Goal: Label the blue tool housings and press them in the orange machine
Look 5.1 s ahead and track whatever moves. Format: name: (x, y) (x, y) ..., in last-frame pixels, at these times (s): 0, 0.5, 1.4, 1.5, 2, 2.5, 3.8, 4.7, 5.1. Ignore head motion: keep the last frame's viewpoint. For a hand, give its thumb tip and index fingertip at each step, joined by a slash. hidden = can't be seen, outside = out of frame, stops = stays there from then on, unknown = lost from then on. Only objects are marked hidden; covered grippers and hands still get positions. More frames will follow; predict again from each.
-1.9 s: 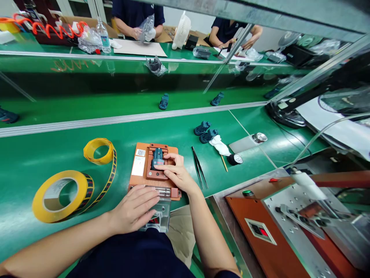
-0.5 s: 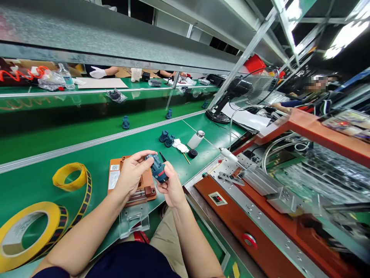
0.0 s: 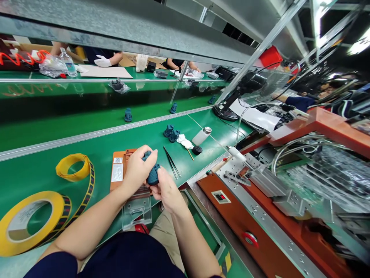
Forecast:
blue tool housing: (152, 170) (166, 167) (175, 168) (179, 168) (184, 170) (222, 201) (221, 220) (218, 224) (215, 227)
left hand: (157, 151)/(153, 161) (164, 150)/(164, 149) (173, 159)/(176, 159) (174, 160)/(175, 158) (186, 178)/(176, 158) (235, 214)/(219, 190) (220, 236)/(231, 216) (211, 231)/(227, 220) (210, 231)/(227, 225)
right hand: (158, 169)/(151, 176) (161, 177)/(166, 161) (168, 179)/(181, 166) (170, 180)/(183, 167) (175, 183)/(186, 170) (210, 221)/(230, 202) outside outside outside

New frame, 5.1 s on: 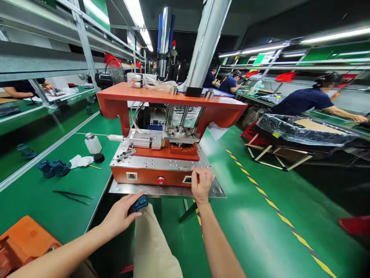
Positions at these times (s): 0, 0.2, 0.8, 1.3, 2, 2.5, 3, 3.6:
blue tool housing: (139, 204) (139, 203) (141, 205) (141, 209) (140, 206) (141, 206) (138, 201) (176, 144)
blue tool housing: hidden hidden hidden hidden hidden (180, 143) (180, 143) (201, 137)
left hand: (138, 212)/(144, 193) (138, 211)/(144, 192) (139, 213)/(146, 193) (137, 218)/(146, 198) (138, 213)/(146, 195) (138, 213)/(146, 195) (137, 210)/(139, 193) (178, 151)/(179, 138)
right hand: (194, 172)/(192, 169) (195, 172)/(193, 169) (196, 172)/(193, 169) (195, 173)/(192, 171) (196, 172)/(193, 169) (196, 173)/(194, 169) (196, 163)/(194, 162) (201, 143)/(204, 135)

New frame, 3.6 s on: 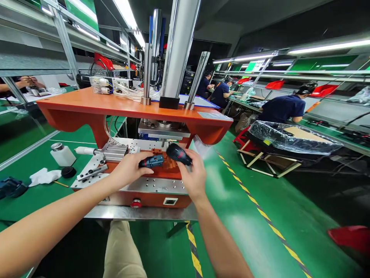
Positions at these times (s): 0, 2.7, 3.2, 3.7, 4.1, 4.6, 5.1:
left hand: (153, 170)/(157, 154) outside unknown

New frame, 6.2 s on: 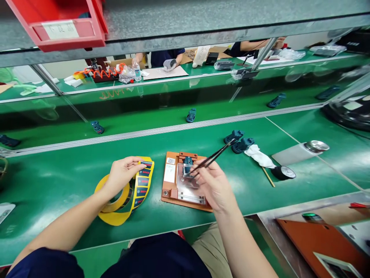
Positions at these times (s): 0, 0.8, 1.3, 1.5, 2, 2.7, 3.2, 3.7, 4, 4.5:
black tweezers: (210, 158) (197, 152) (216, 149) (216, 150) (215, 151) (215, 151) (213, 151) (245, 158) (224, 170) (234, 177)
clear hinged jig cover: (190, 184) (190, 184) (190, 184) (190, 184) (191, 184) (191, 184) (191, 184) (191, 180) (197, 227) (190, 225)
left hand: (147, 165)/(144, 163) (149, 162)/(147, 160) (157, 167)/(152, 157) (181, 201)/(183, 188) (187, 206)/(192, 191) (187, 206)/(193, 191) (196, 203)/(195, 179) (194, 183)/(188, 157) (191, 233)/(200, 235) (191, 246)/(195, 237)
right hand: (201, 166)/(199, 162) (179, 158)/(182, 158) (205, 155)/(205, 157) (205, 156)/(205, 157) (204, 157)/(205, 157) (204, 157)/(205, 157) (203, 157)/(204, 158) (227, 160)/(227, 155) (229, 177)/(227, 169) (197, 181)/(188, 175)

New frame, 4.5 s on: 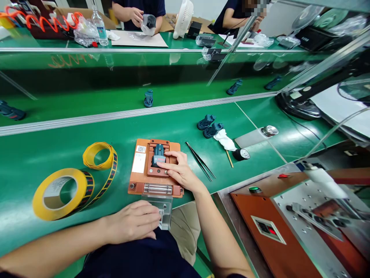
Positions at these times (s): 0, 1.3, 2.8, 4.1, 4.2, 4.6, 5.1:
blue tool housing: (159, 155) (175, 166) (183, 177) (209, 178) (210, 180) (216, 187) (211, 184)
left hand: (156, 234)/(160, 225) (176, 150)/(174, 142) (190, 158)/(189, 163) (204, 167)/(202, 147) (207, 169)/(203, 148) (216, 184)/(204, 151) (209, 173)/(202, 151)
right hand: (166, 169)/(157, 164) (172, 179)/(180, 160) (180, 180)/(178, 172) (197, 190)/(206, 171) (198, 191)/(207, 172) (199, 197)/(213, 177) (194, 194)/(209, 178)

